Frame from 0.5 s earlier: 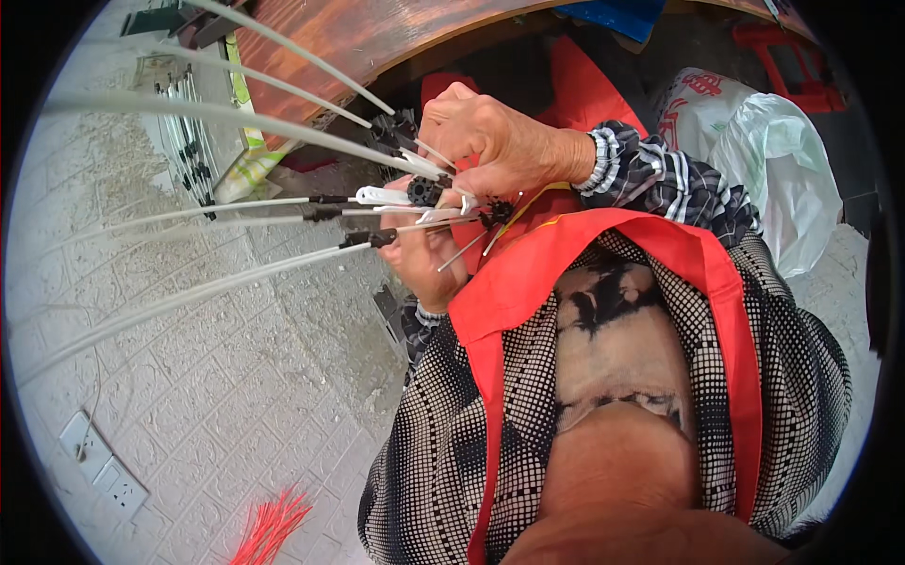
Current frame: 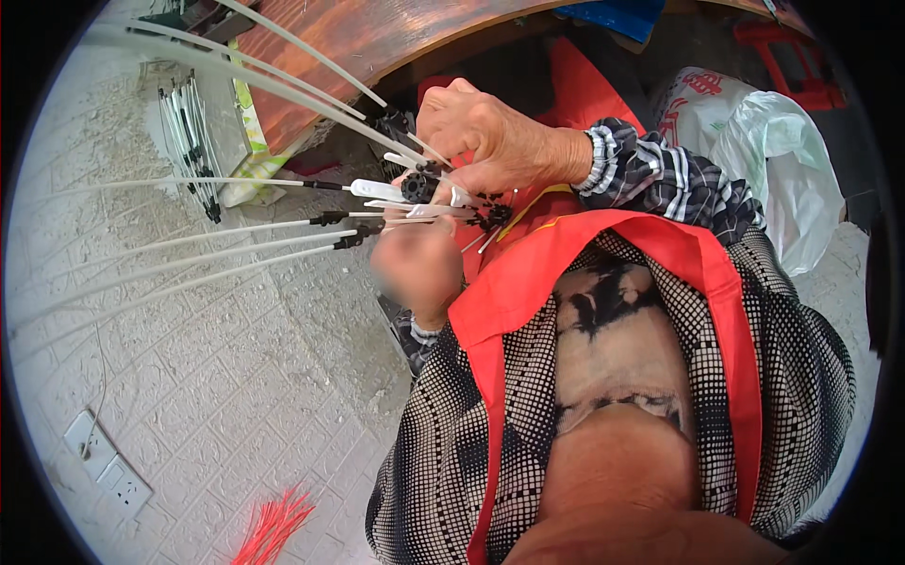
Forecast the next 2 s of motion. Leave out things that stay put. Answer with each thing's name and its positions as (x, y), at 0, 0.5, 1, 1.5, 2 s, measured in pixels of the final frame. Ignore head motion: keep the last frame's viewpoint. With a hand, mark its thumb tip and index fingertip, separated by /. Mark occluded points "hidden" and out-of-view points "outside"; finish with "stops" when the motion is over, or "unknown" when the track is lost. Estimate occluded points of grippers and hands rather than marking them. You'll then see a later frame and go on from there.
white-ribbed umbrella frame with black joints: (393, 191) (374, 167) (376, 165) (380, 164) (390, 167)
left hand: (439, 222)/(399, 176) (417, 241)/(395, 159) (418, 233)/(386, 158) (442, 198)/(393, 157) (452, 188)/(412, 161)
right hand: (445, 189)/(456, 167) (423, 176)/(435, 158) (426, 182)/(441, 159) (432, 187)/(449, 166) (427, 192)/(460, 170)

